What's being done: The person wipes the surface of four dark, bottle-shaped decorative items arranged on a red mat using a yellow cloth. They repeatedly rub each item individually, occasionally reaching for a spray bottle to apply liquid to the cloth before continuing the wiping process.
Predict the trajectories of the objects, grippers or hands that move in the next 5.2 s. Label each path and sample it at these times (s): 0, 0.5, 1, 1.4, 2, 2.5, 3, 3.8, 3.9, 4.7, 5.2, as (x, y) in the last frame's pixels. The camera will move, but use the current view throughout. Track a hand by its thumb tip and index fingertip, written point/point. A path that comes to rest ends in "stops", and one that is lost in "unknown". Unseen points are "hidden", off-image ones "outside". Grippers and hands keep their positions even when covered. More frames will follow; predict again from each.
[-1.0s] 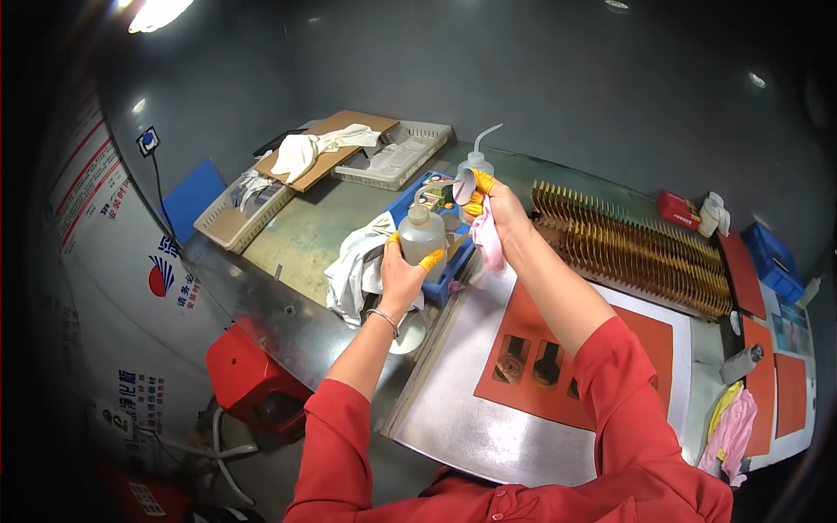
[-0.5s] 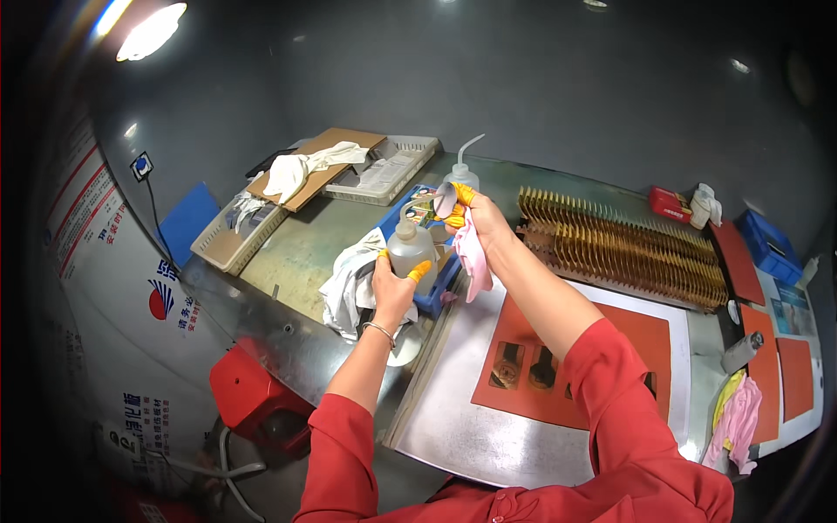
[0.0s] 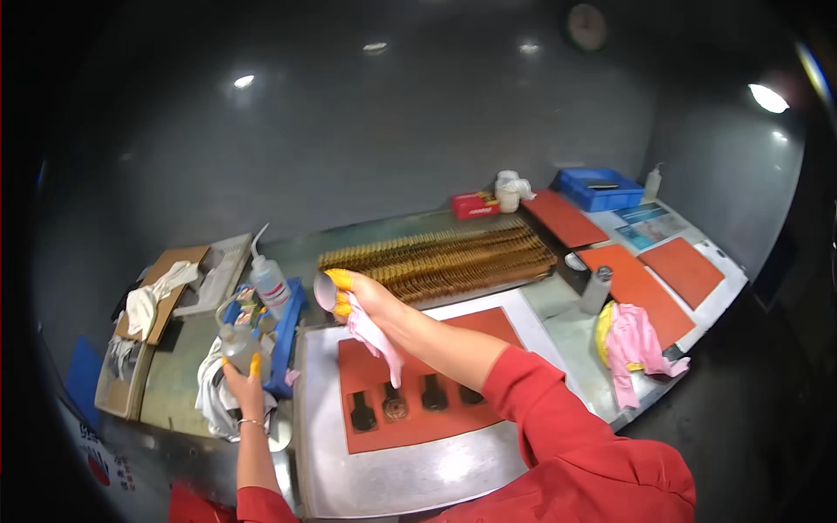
pink cloth wrapped around a round pad: (360, 323) (572, 353) (583, 371) (534, 402) (516, 387) (522, 394) (521, 381) (518, 376) (522, 384) (516, 359) (512, 354)
left hand: (254, 359)/(231, 353) (246, 357)/(210, 349) (467, 413)/(456, 362) (446, 394)/(430, 357) (315, 391)/(305, 377) (321, 397)/(313, 383) stops
right hand: (328, 275)/(326, 291) (567, 310)/(566, 320) (576, 338)/(570, 337) (498, 383)/(500, 380) (462, 376)/(469, 373) (470, 398)/(474, 395) (465, 386)/(472, 384) (470, 394)/(477, 392) (472, 396)/(478, 395) (468, 378)/(473, 376) (474, 375)/(472, 374)

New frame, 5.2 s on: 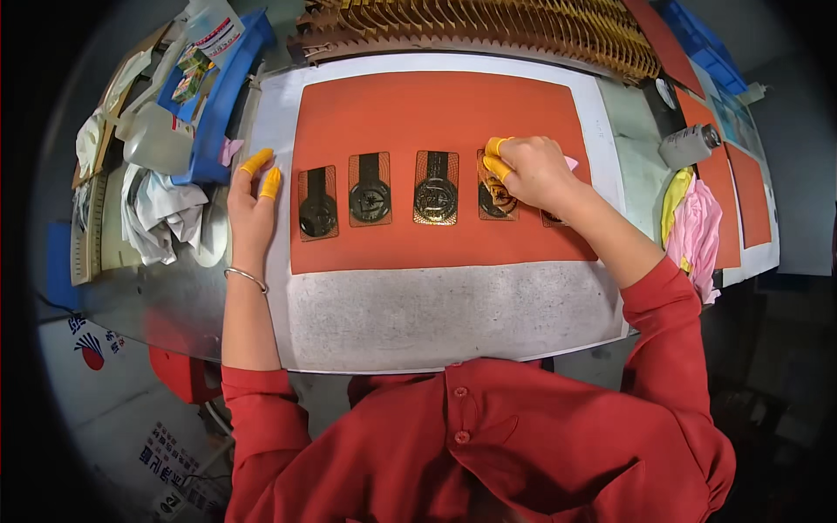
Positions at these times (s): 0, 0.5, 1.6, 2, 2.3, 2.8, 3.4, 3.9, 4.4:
pink cloth wrapped around a round pad: (569, 165) (573, 174) (578, 190) (580, 196) (578, 191) (575, 182) (568, 170) (574, 178) (579, 187)
right hand: (504, 172)/(502, 169) (495, 164)/(501, 163) (507, 199)/(508, 196) (510, 215)/(509, 207) (512, 195)/(513, 190) (511, 204)/(511, 199) (505, 178)/(509, 176) (506, 175)/(509, 173) (505, 186)/(509, 182)

